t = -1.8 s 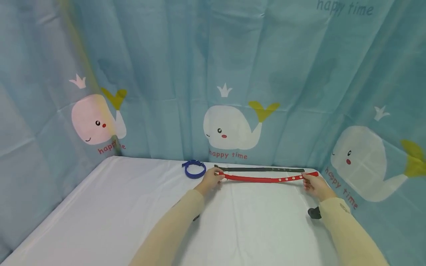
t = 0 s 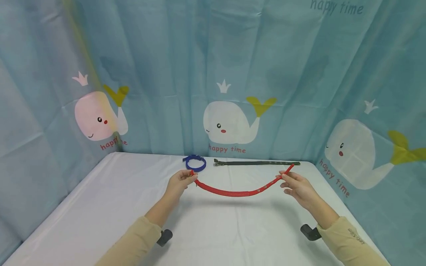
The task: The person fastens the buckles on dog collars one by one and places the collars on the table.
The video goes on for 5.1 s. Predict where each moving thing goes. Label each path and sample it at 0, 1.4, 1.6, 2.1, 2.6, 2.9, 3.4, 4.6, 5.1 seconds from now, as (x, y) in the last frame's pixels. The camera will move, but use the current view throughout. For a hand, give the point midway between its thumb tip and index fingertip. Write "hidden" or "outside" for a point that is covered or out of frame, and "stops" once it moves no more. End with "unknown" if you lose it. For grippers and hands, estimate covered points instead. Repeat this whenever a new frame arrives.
red dog collar: (240, 194) (226, 210) (225, 210) (222, 209) (221, 210) (221, 210) (220, 213) (220, 217) (217, 213)
left hand: (192, 175) (194, 179) (194, 179) (193, 180) (199, 181) (202, 182) (205, 184) (210, 185) (208, 181)
right hand: (277, 174) (251, 177) (246, 177) (238, 179) (229, 184) (224, 186) (220, 188) (218, 186) (220, 191)

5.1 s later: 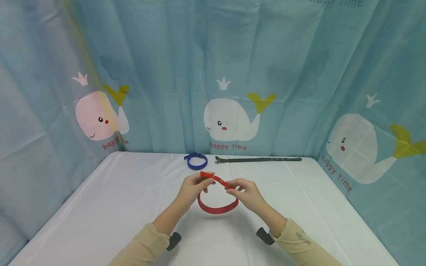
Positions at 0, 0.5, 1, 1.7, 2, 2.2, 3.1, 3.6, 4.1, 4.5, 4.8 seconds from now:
red dog collar: (218, 210) (216, 206) (218, 210) (219, 212) (220, 213) (220, 213) (218, 212) (212, 207) (210, 203) (212, 189) (213, 184)
left hand: (210, 178) (214, 182) (218, 187) (220, 191) (222, 193) (221, 193) (221, 194) (211, 188) stops
right hand: (222, 188) (222, 176) (209, 180) (206, 183) (205, 178) (205, 174) (207, 179) (222, 168) (223, 171) (222, 186) (220, 188)

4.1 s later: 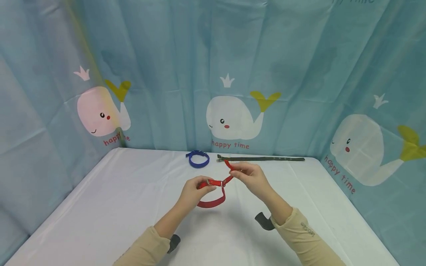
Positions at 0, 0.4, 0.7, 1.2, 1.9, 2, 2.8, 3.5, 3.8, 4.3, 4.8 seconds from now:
red dog collar: (212, 203) (214, 189) (215, 184) (214, 186) (212, 187) (211, 187) (210, 195) (209, 206) (208, 209) stops
right hand: (225, 171) (224, 186) (222, 188) (220, 190) (215, 190) (215, 190) (219, 186) (216, 186) (216, 186) (217, 185) (214, 189)

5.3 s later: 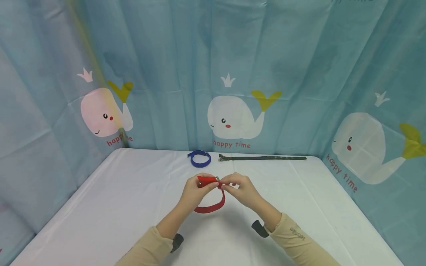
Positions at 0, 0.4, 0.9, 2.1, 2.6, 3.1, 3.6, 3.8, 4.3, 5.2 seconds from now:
red dog collar: (211, 208) (211, 207) (212, 212) (211, 209) (210, 207) (211, 206) (214, 203) (214, 203) (213, 201) (212, 200)
left hand: (212, 182) (213, 184) (219, 191) (215, 185) (212, 183) (213, 184) (211, 185) stops
right hand: (216, 186) (217, 176) (208, 183) (217, 174) (213, 177) (215, 183) (217, 180) (218, 181) (218, 181) (219, 185)

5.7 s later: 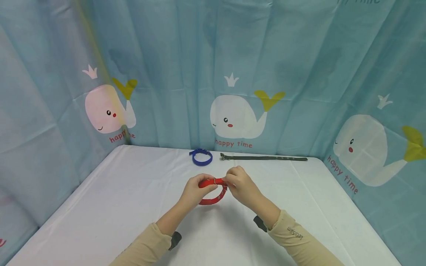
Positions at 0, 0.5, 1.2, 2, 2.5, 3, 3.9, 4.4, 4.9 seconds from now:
red dog collar: (214, 199) (214, 202) (210, 204) (207, 191) (205, 185) (201, 180) (202, 175) stops
left hand: (211, 184) (212, 183) (209, 182) (199, 174) (190, 176) (185, 176) (184, 174) (182, 175) (181, 177)
right hand: (219, 185) (219, 186) (217, 182) (215, 196) (213, 193) (211, 184) stops

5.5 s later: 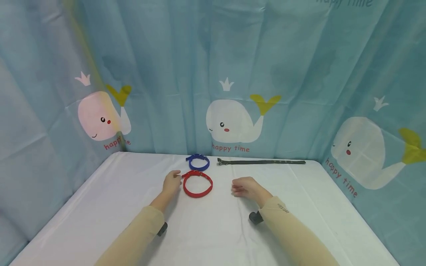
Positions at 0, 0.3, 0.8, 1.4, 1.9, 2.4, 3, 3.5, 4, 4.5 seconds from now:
dark green dog collar: (261, 162) (261, 162) (261, 162) (261, 162) (262, 162) (261, 163) (261, 170) (253, 174) (247, 185) (245, 188)
left hand: (175, 175) (186, 170) (204, 166) (215, 164) (216, 162) (216, 166) (215, 167) (206, 172) (199, 171) (190, 170)
right hand: (230, 184) (257, 182) (286, 175) (303, 166) (303, 164) (301, 167) (299, 165) (294, 168) (290, 167) (290, 165)

